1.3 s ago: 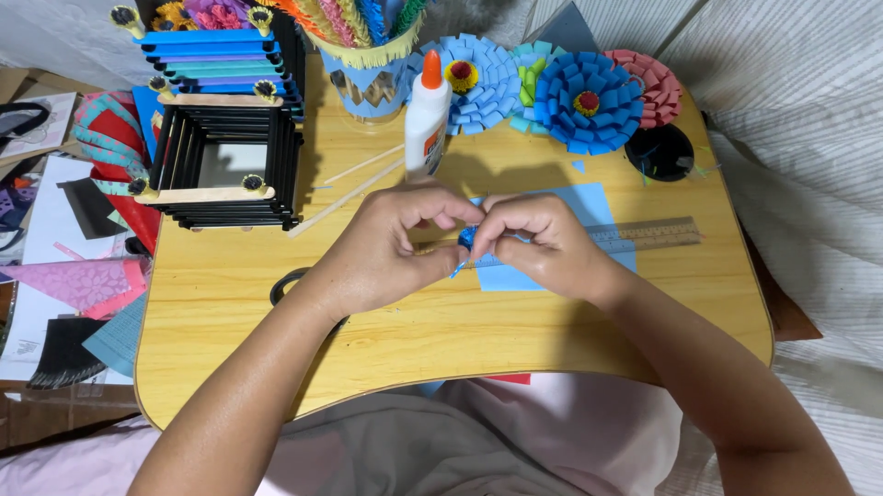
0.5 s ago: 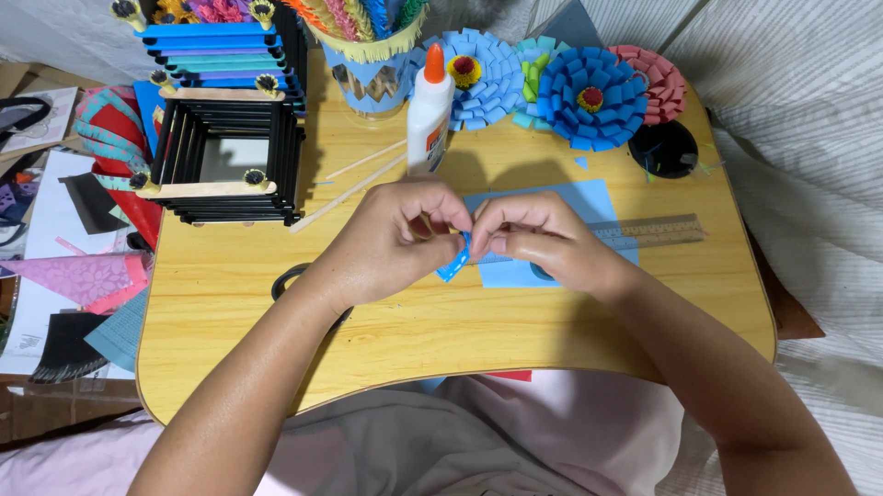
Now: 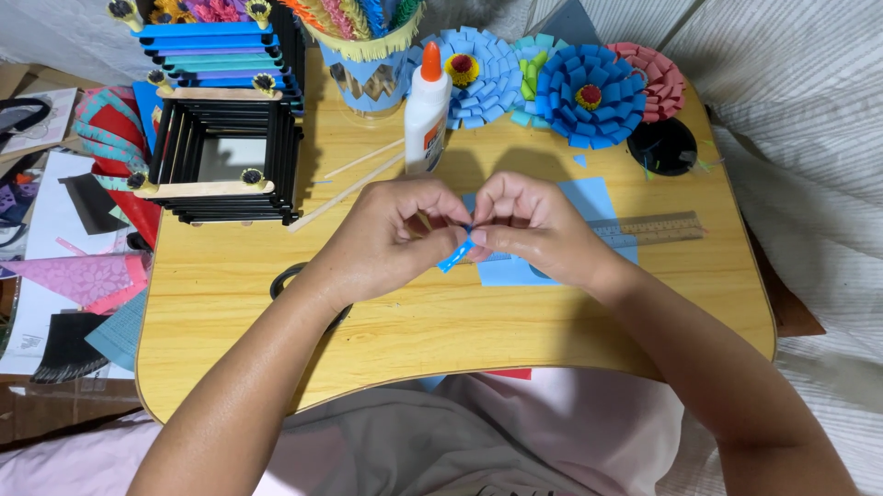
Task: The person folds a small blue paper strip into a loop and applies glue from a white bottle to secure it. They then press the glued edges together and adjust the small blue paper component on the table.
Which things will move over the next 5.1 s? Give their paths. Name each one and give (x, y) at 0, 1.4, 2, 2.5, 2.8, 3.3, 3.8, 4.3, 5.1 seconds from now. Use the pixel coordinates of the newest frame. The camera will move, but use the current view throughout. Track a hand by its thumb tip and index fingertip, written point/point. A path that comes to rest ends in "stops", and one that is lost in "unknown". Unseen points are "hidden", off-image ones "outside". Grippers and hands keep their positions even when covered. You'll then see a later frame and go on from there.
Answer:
left hand: (458, 241)/(472, 232) (456, 241)/(474, 243) (463, 245)/(481, 232) (457, 240)/(472, 234) (460, 253)/(475, 238) (454, 246)/(472, 240) (459, 241)/(472, 239) (454, 240)/(470, 242) (445, 220)/(455, 216)
right hand: (473, 239)/(473, 221) (479, 244)/(469, 223) (474, 246)/(466, 206) (472, 249)/(464, 205) (473, 248)/(465, 205) (472, 253)/(463, 209) (473, 251)/(459, 205) (478, 254)/(452, 207) (482, 235)/(465, 190)

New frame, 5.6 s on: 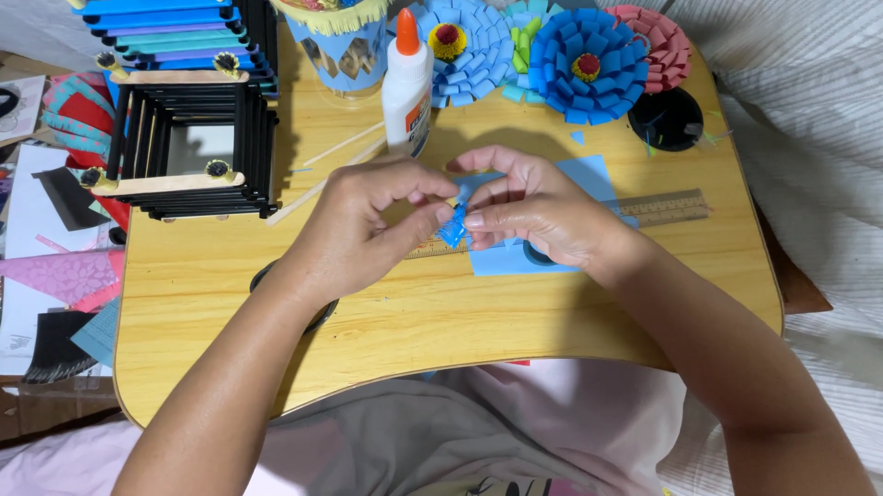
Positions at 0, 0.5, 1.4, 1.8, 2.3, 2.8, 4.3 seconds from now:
left hand: (448, 212)/(457, 197) (450, 234)/(463, 211) (437, 212)/(455, 221) (439, 202)/(455, 217) (444, 202)/(453, 221) (440, 207)/(457, 216) (445, 222)/(456, 214)

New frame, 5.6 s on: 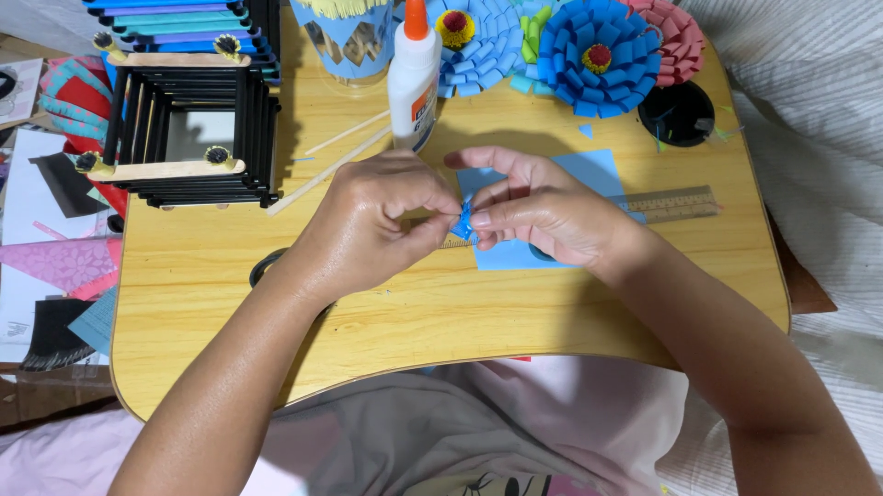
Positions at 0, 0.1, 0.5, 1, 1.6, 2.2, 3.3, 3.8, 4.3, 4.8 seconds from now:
small blue fringed paper strip roll: (464, 220) (464, 220) (465, 222) (464, 222) (463, 223) (464, 226) (463, 218) (464, 216) (465, 213) (504, 188)
left hand: (449, 208)/(460, 220) (448, 210)/(459, 220) (450, 211)/(462, 222) (456, 226)/(466, 217) (457, 224)/(470, 221) (451, 210)/(455, 231) (428, 200)/(451, 204) (427, 200)/(449, 200) (437, 203)/(451, 208) (438, 182)/(441, 180)
right hand: (473, 224)/(450, 165) (473, 225)/(448, 164) (471, 230)/(448, 165) (469, 230)/(448, 164) (466, 230)/(446, 167) (471, 230)/(446, 171) (474, 223)/(449, 163) (473, 224)/(451, 162) (477, 222)/(450, 161) (508, 208)/(457, 122)

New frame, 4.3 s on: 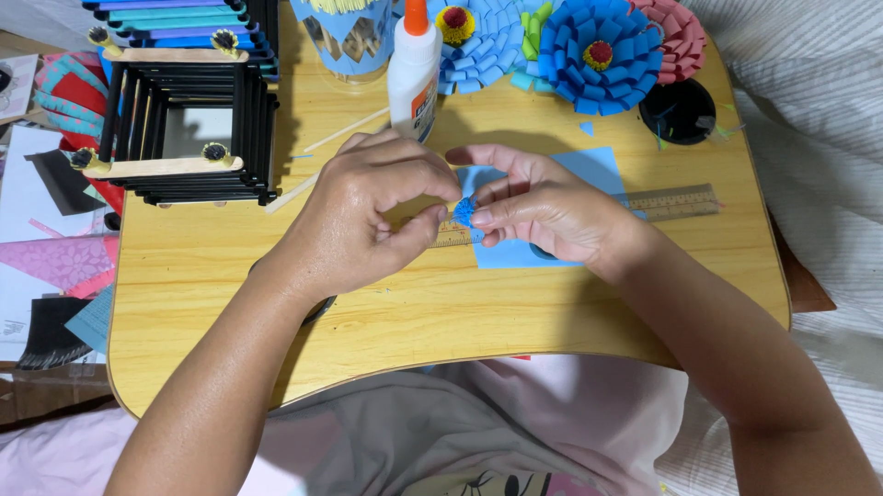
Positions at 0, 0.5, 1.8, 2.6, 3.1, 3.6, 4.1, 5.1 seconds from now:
small blue fringed paper strip roll: (465, 212) (504, 186) (512, 185) (482, 173) (471, 192) stops
left hand: (437, 202)/(451, 207) (437, 181)/(441, 179) (436, 183)/(442, 178) (446, 191)/(444, 178) (477, 219)/(467, 185) (470, 205)/(471, 189) (463, 204)/(467, 184) (454, 192)/(467, 181)
right hand: (477, 221)/(450, 160) (508, 207)/(457, 120) (512, 207)/(463, 109) (493, 175)/(538, 74) (496, 177)/(495, 129) (497, 185)/(475, 147) (486, 179)/(512, 96) (477, 187)/(478, 177)

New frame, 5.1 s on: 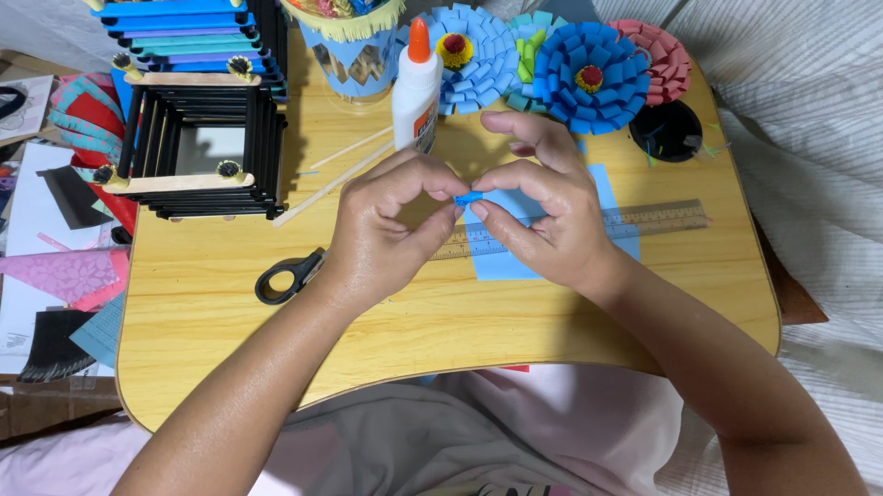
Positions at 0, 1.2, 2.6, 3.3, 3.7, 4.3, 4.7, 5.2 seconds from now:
small blue fringed paper strip roll: (468, 198) (463, 189) (483, 169) (484, 169) (481, 177) (479, 167) (480, 166) (479, 186)
left hand: (455, 202)/(467, 191) (443, 194)/(457, 176) (434, 194)/(470, 162) (436, 194)/(473, 175) (435, 200)/(477, 172) (435, 196)/(465, 171) (431, 191)/(464, 173) (436, 196)/(474, 183)
right hand: (477, 197)/(478, 188) (474, 191)/(476, 186) (483, 175)/(485, 168) (484, 174)/(481, 167) (481, 177)/(480, 170) (481, 172)/(481, 165) (483, 172)/(482, 166) (484, 182)/(481, 175)

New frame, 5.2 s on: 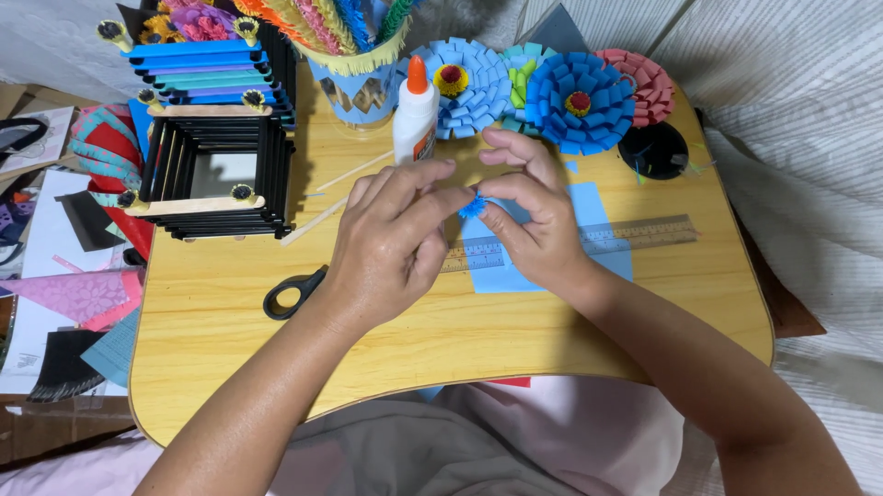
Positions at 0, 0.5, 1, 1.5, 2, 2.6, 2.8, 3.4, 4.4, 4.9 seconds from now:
small blue fringed paper strip roll: (472, 205) (471, 195) (468, 194) (470, 195) (470, 194) (470, 194) (476, 189) (472, 189) (453, 207) (452, 206)
left hand: (431, 215)/(467, 203) (437, 219)/(473, 210) (438, 221)/(473, 214) (423, 211)/(458, 195) (422, 212)/(458, 181) (420, 210)/(458, 186) (423, 208)/(462, 194) (428, 209)/(452, 209) (453, 229)/(451, 192) (448, 212)/(457, 193)
right hand: (477, 201)/(474, 195) (474, 199)/(474, 193) (472, 199)/(479, 196) (476, 196)/(477, 192) (476, 197)/(477, 193) (476, 196)/(477, 190) (478, 193)/(478, 188) (476, 194)/(478, 187) (457, 216)/(463, 208) (460, 212)/(459, 205)

